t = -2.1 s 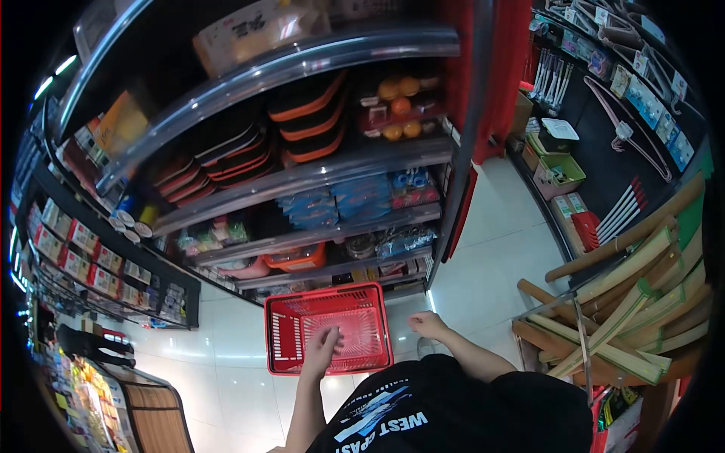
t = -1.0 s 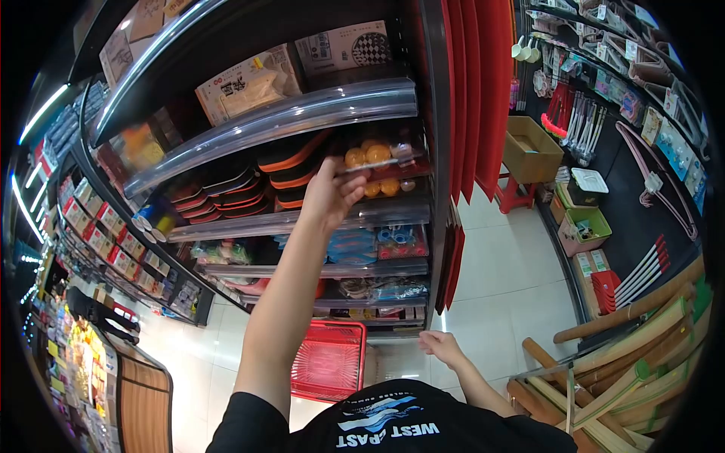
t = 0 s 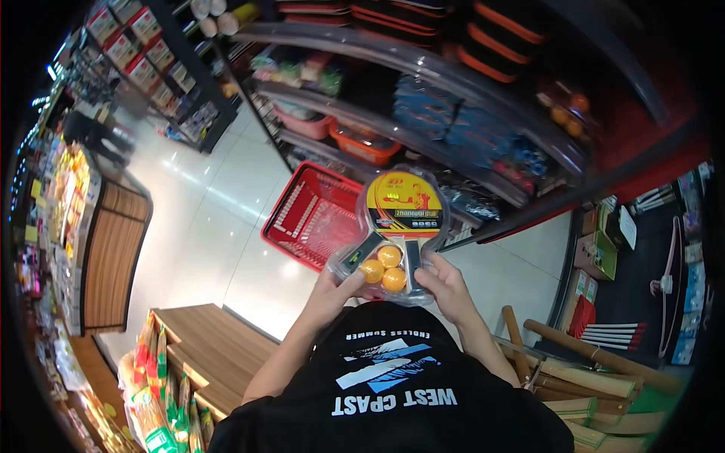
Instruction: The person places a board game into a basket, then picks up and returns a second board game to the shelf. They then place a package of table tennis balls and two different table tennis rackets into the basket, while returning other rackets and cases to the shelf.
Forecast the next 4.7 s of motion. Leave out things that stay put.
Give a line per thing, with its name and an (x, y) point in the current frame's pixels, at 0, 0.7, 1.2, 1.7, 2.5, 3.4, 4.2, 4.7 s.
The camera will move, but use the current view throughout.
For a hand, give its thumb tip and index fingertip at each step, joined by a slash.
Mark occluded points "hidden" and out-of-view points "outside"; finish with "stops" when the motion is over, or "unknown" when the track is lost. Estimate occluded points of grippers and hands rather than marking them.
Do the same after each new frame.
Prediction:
yellow table tennis racket set with three orange balls: (399, 232) (355, 258) (355, 263) (359, 272) stops
red table tennis racket set with blue handles and two balls: (574, 102) (574, 102) (574, 102) (574, 102) (574, 102) (576, 98) (585, 134) (490, 234)
left hand: (361, 271)/(358, 250) (340, 265)/(341, 261) (348, 265)/(348, 263) (341, 271)/(333, 264) (452, 195)/(451, 176) (545, 87)/(541, 81) (547, 120)/(550, 118) (434, 259)/(441, 229)
right hand: (419, 272)/(414, 253) (385, 284)/(388, 282) (404, 301)/(404, 299) (408, 297)/(407, 295) (471, 250)/(466, 243) (580, 188)/(568, 171) (610, 176)/(598, 166) (505, 328)/(507, 291)

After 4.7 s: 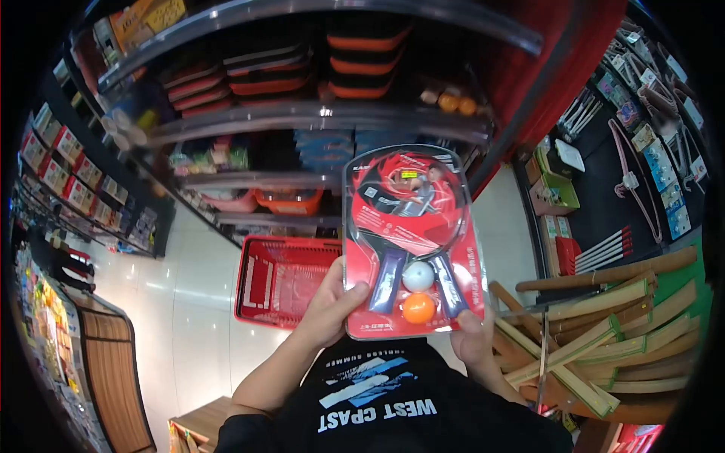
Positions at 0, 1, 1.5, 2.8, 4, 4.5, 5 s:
red table tennis racket set with blue handles and two balls: (412, 238) (328, 302) (330, 299) (330, 307) stops
clear bag of red rackets with pale handles and three balls: (453, 101) (453, 101) (453, 101) (453, 101) (455, 93) (455, 100) (457, 131)
left hand: (368, 282)/(367, 254) (312, 308)/(316, 311) (309, 304)/(305, 311) (303, 306)/(296, 299) (442, 95)/(416, 82) (420, 100)/(420, 93) (414, 130)/(412, 123)
right hand: (465, 311)/(456, 277) (356, 310)/(356, 318) (358, 314)/(361, 321) (373, 319)/(375, 325) (454, 233)/(444, 235) (499, 152)/(464, 156) (498, 159)/(473, 151)

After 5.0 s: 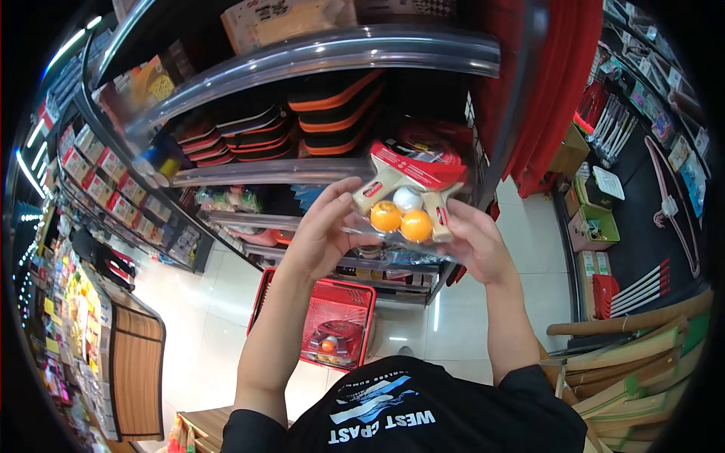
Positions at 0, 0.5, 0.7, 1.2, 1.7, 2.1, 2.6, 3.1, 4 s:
clear bag of red rackets with pale handles and three balls: (411, 187) (374, 301) (345, 317) (328, 337) (337, 332) (339, 327) stops
left hand: (348, 195)/(362, 183) (307, 343)/(315, 316) (293, 351)/(298, 334) (299, 345)/(304, 344) (317, 330)/(316, 339) (322, 326)/(316, 330) (320, 330)/(312, 321) (315, 337)/(309, 324) (326, 350)/(317, 337)
right hand: (455, 218)/(436, 206) (389, 367)/(389, 336) (351, 365)/(358, 341) (339, 344)/(340, 348) (352, 334)/(354, 344) (352, 334)/(359, 347) (366, 339)/(371, 348) (371, 247)/(373, 252) (354, 71)/(368, 80)

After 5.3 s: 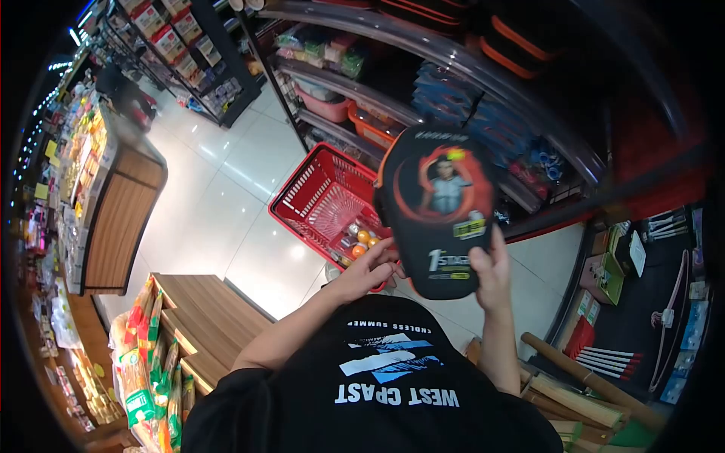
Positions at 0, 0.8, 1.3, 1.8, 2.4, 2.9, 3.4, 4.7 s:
black racket case with orange zipper: (439, 210) (303, 208) (318, 213) (313, 217) stops
black racket case with orange zipper: (521, 36) (521, 36) (521, 36) (521, 36) (521, 36) (527, 44) (550, 67) (336, 210)
left hand: (392, 265)/(400, 241) (301, 218)/(300, 212) (319, 215)/(316, 215) (316, 214)/(310, 192) (316, 224)/(313, 210) (312, 230)/(309, 210) (338, 231)/(336, 208) (321, 221)/(326, 220)
right hand: (475, 250)/(481, 214) (341, 234)/(348, 228) (370, 261)/(370, 258) (370, 250)/(371, 247) (552, 43)/(553, 60) (546, 32)/(552, 55) (578, 64)/(566, 71) (354, 223)/(353, 228)

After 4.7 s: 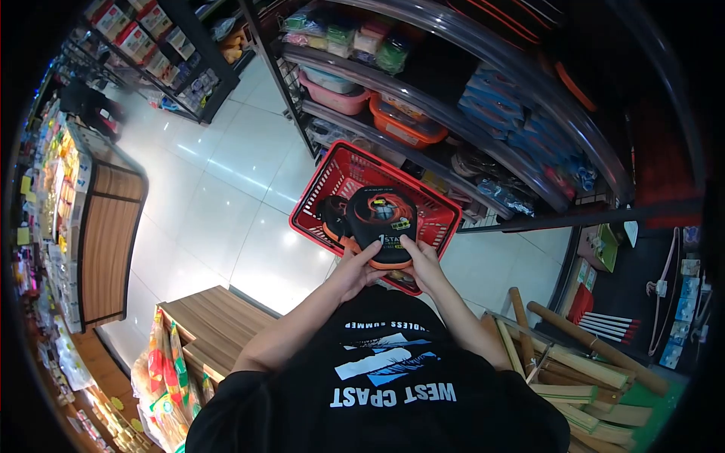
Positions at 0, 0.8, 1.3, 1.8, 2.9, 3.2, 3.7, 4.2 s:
black racket case with orange zipper: (382, 224) (348, 209) (355, 214) stops
black racket case with orange zipper: (578, 83) (578, 83) (578, 83) (578, 83) (586, 76) (622, 130) (602, 202) (418, 233)
left hand: (377, 244)/(375, 238) (350, 208)/(339, 206) (343, 212)/(327, 197) (365, 250)/(362, 228) (393, 274)/(388, 247) (393, 271)/(387, 245) (444, 263)/(433, 225) (401, 267)/(399, 243)
right hand: (405, 238)/(400, 240) (400, 252)/(395, 250) (416, 252)/(413, 250) (606, 146)/(594, 138) (604, 76)/(596, 78) (643, 137)/(629, 132) (618, 266)/(608, 239) (452, 257)/(444, 250)

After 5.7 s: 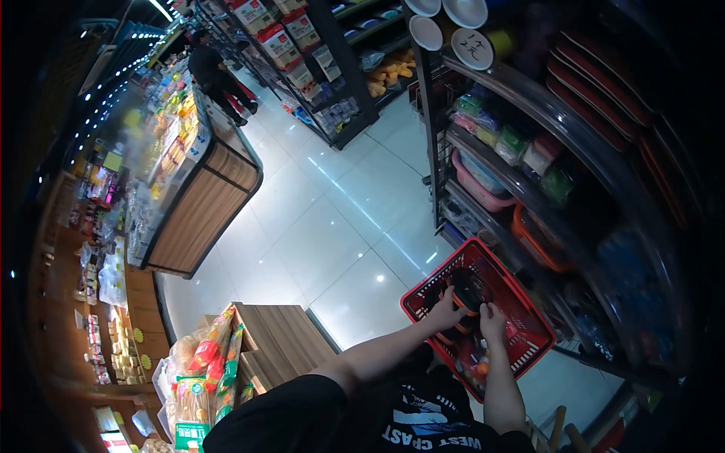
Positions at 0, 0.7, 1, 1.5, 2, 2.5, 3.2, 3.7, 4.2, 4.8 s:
clear bag of red rackets with pale handles and three balls: (501, 349) (501, 349) (501, 349) (498, 345) (495, 369) (523, 381) hidden hidden hidden hidden
left hand: (464, 311)/(450, 286) (467, 356)/(468, 339) (478, 347)/(473, 329) (477, 336)/(477, 329) (481, 366)/(484, 354) (471, 412)/(485, 395) (631, 417)/(656, 393) unknown
right hand: (484, 305)/(490, 305) (523, 370)/(523, 368) (511, 364)/(510, 372) (508, 358)/(506, 366) (511, 376)/(496, 377) (522, 408)/(531, 396) unknown

